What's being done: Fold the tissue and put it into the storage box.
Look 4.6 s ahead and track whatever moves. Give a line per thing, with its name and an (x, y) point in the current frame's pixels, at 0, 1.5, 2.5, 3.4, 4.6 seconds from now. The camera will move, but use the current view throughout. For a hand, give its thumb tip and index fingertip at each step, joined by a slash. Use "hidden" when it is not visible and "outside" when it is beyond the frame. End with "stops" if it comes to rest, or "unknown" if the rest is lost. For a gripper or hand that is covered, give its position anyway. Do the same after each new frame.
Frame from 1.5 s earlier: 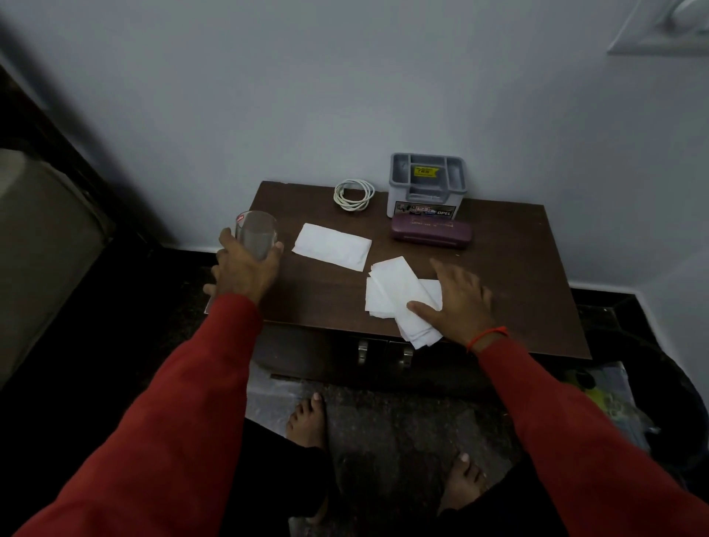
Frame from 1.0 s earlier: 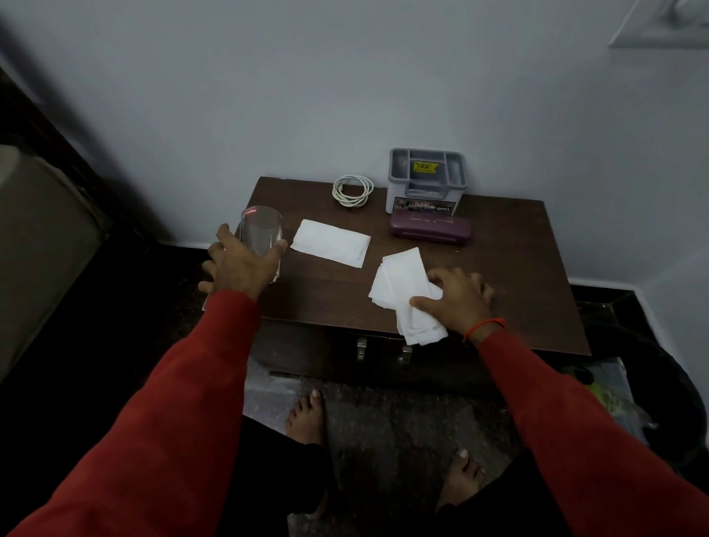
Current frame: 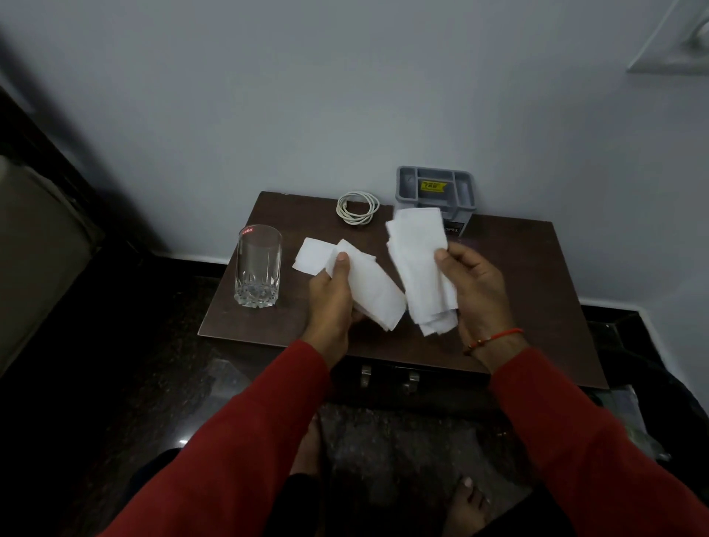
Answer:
folded white tissue: (369, 287) (414, 279) (472, 174) (450, 174) (450, 174)
thick folded white tissue: (423, 268) (388, 239) (416, 278) (425, 196) (441, 162)
folded white tissue: (319, 256) (355, 262) (363, 257) (373, 250) (384, 263)
left hand: (343, 252)/(357, 256) (397, 259)/(397, 253) (404, 256)/(392, 250) (365, 225)/(364, 216) (383, 234)/(382, 223)
right hand: (437, 255)/(436, 250) (430, 269)/(436, 263) (472, 155)/(482, 149) (457, 196)/(449, 186) (461, 131)/(451, 131)

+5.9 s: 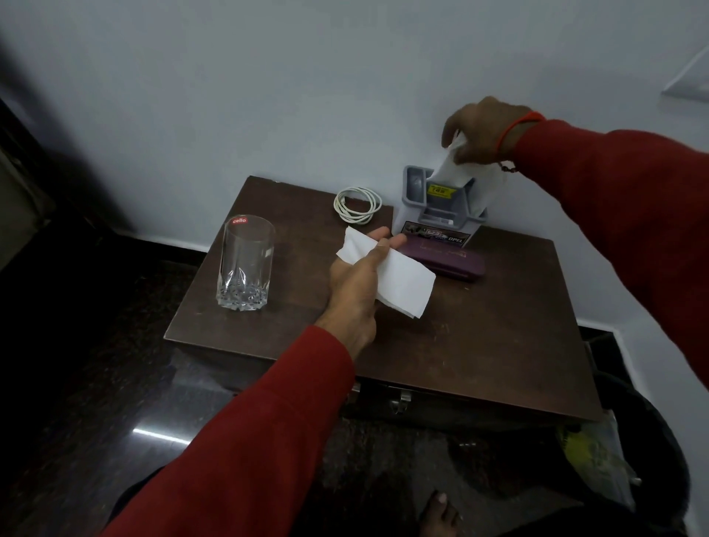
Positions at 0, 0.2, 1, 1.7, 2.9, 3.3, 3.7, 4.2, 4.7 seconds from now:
clear drinking glass: (246, 264) (246, 264) (246, 264) (246, 264) (246, 264) (246, 264) (253, 260) (424, 215) (562, 255)
folded white tissue: (390, 273) (391, 274) (374, 240) (450, 158) (405, 177) stops
left hand: (396, 244)/(393, 232) (393, 245)/(391, 232) (373, 234)/(363, 215) (367, 233)/(371, 224) (368, 228)/(370, 226) (358, 283)/(364, 280) unknown
right hand: (454, 164)/(446, 148) (456, 150)/(446, 134) (407, 229)/(407, 232) (483, 126)/(469, 124) (425, 137)/(421, 138) (222, 218)/(281, 208) (225, 235)/(271, 226) (403, 230)/(443, 175) (538, 266)/(582, 226)

